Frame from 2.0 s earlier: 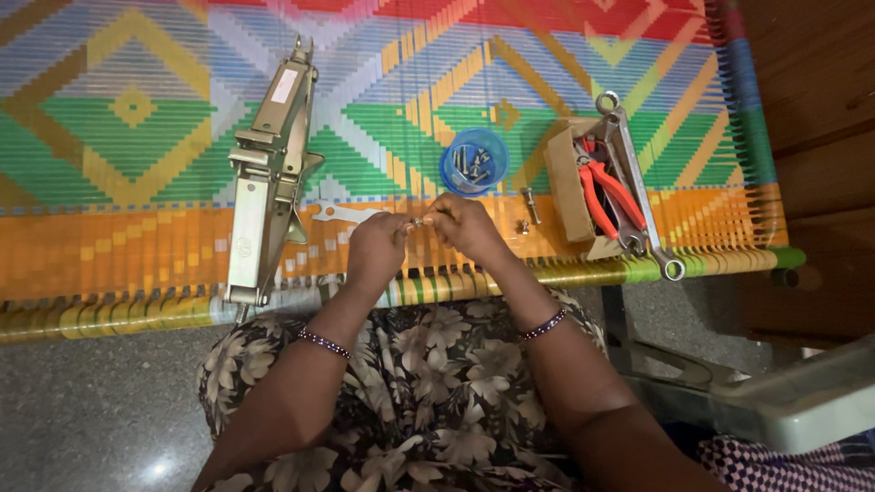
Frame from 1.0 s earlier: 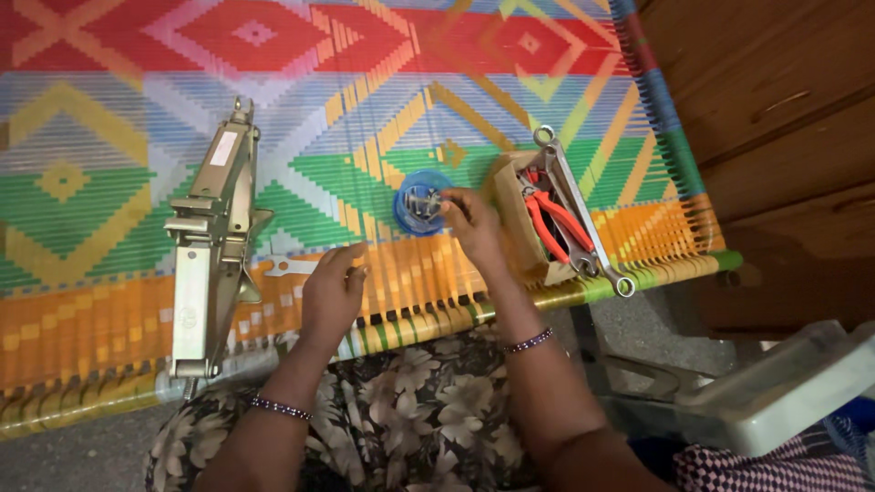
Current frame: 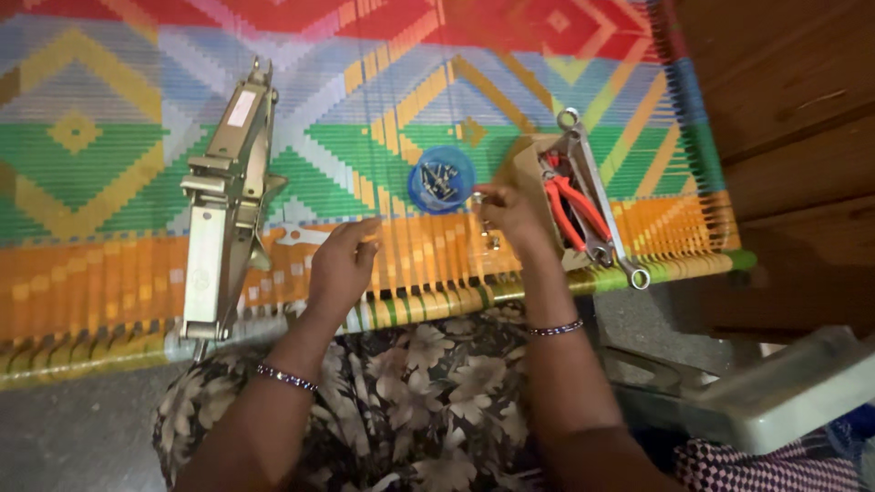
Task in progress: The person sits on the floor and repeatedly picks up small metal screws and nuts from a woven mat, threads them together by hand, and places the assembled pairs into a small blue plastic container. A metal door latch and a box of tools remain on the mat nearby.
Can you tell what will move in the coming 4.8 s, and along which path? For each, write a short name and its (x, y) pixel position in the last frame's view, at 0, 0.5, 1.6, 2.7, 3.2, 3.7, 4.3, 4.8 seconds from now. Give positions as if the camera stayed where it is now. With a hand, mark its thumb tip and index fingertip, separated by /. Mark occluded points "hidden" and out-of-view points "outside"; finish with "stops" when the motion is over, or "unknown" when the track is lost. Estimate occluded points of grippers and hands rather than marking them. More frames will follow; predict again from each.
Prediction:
long metal bolt with nut: (481, 213) (395, 250) (384, 246) (390, 240) (392, 242) (379, 238) (375, 233) hidden
left hand: (376, 244)/(377, 220) (375, 251)/(373, 232) (369, 253)/(370, 239) (370, 248)/(372, 242) (367, 249)/(368, 243) (355, 246)/(361, 236) (355, 245)/(360, 225) (361, 240)/(363, 212)
right hand: (481, 209)/(478, 193) (397, 236)/(381, 235) (396, 243)/(393, 235) (396, 232)/(397, 228) (401, 233)/(392, 227) (387, 238)/(382, 227) (387, 226)/(398, 231) (488, 185)/(494, 187)

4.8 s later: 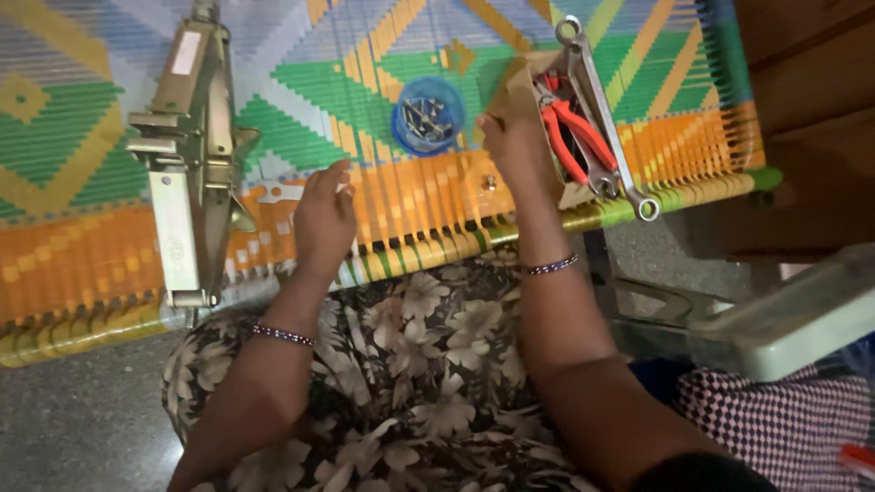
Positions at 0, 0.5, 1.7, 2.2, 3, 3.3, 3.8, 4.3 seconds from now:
short metal bolt with nut: (488, 183) hidden (370, 178) (372, 182) (373, 184) (359, 188) (363, 186) (371, 185)
left hand: (345, 190)/(343, 159) (359, 190)/(355, 163) (361, 189)/(356, 185) stops
right hand: (481, 120)/(488, 121) (479, 164)/(480, 163) (371, 174)/(371, 169) (383, 166)/(373, 158) (376, 181)/(369, 170) (372, 188)/(366, 178) (367, 182)/(373, 180) (371, 167)/(373, 180)

